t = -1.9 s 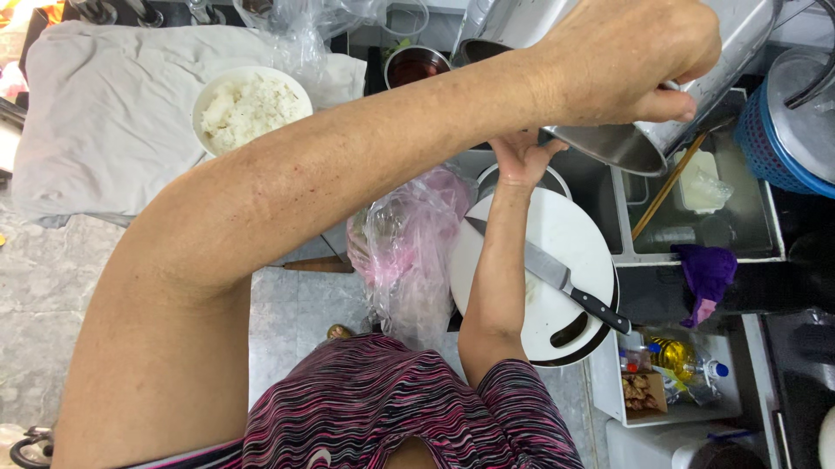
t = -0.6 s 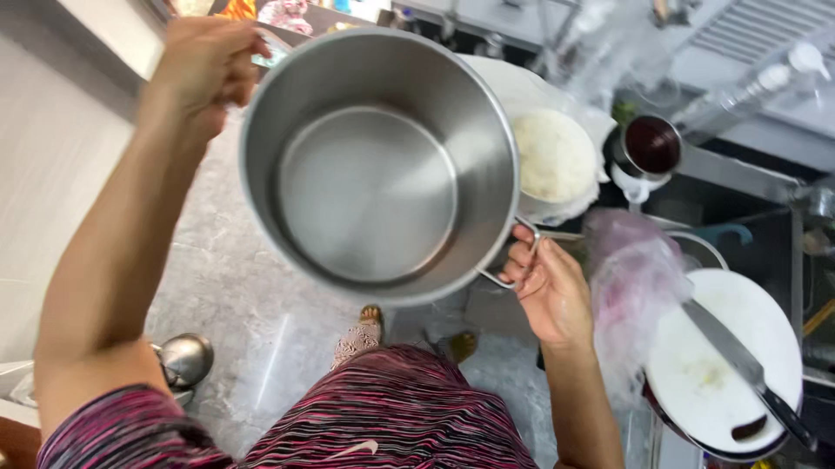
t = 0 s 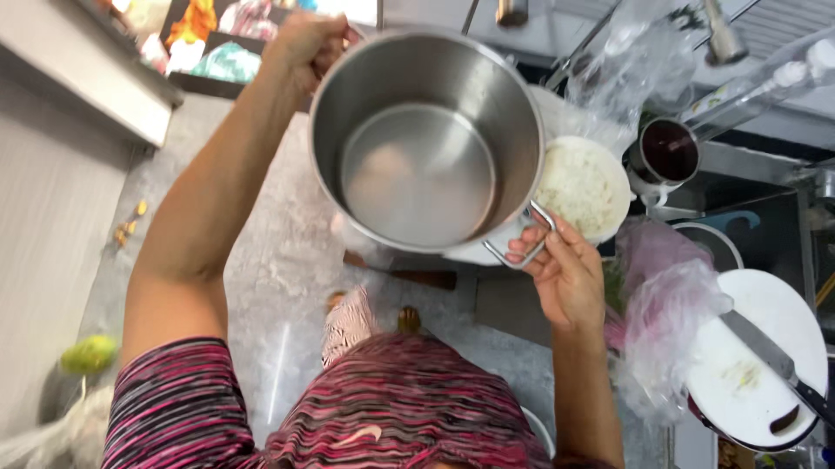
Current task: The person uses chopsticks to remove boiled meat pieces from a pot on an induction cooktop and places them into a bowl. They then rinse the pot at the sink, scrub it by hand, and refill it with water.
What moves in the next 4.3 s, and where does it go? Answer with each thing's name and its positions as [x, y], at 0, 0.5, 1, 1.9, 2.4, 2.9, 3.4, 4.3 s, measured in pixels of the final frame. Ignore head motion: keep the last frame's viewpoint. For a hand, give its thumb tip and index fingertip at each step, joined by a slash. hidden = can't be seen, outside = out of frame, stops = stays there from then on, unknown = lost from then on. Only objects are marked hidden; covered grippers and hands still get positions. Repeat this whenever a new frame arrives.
left hand: [343, 16]/[346, 36] [349, 2]/[369, 34] [264, 270]/[253, 267] [219, 254]/[225, 261] [259, 232]/[263, 236] [319, 265]/[323, 251] [356, 345]/[348, 346] [526, 466]/[520, 462]
right hand: [553, 236]/[537, 215] [591, 316]/[582, 312] [558, 83]/[562, 92] [511, 85]/[506, 67] [596, 135]/[594, 127] [416, 369]/[422, 371] outside outside

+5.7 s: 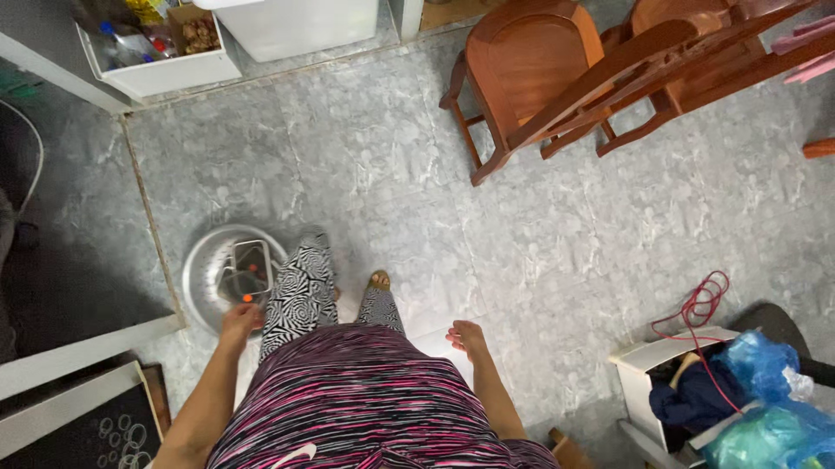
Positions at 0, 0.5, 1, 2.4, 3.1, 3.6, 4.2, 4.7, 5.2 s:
left hand: [270, 286]/[276, 290] [269, 274]/[273, 280] [271, 189]/[276, 202] outside outside outside outside outside outside
right hand: [452, 318]/[450, 318] [457, 296]/[453, 298] [429, 168]/[425, 163] outside outside outside outside outside outside

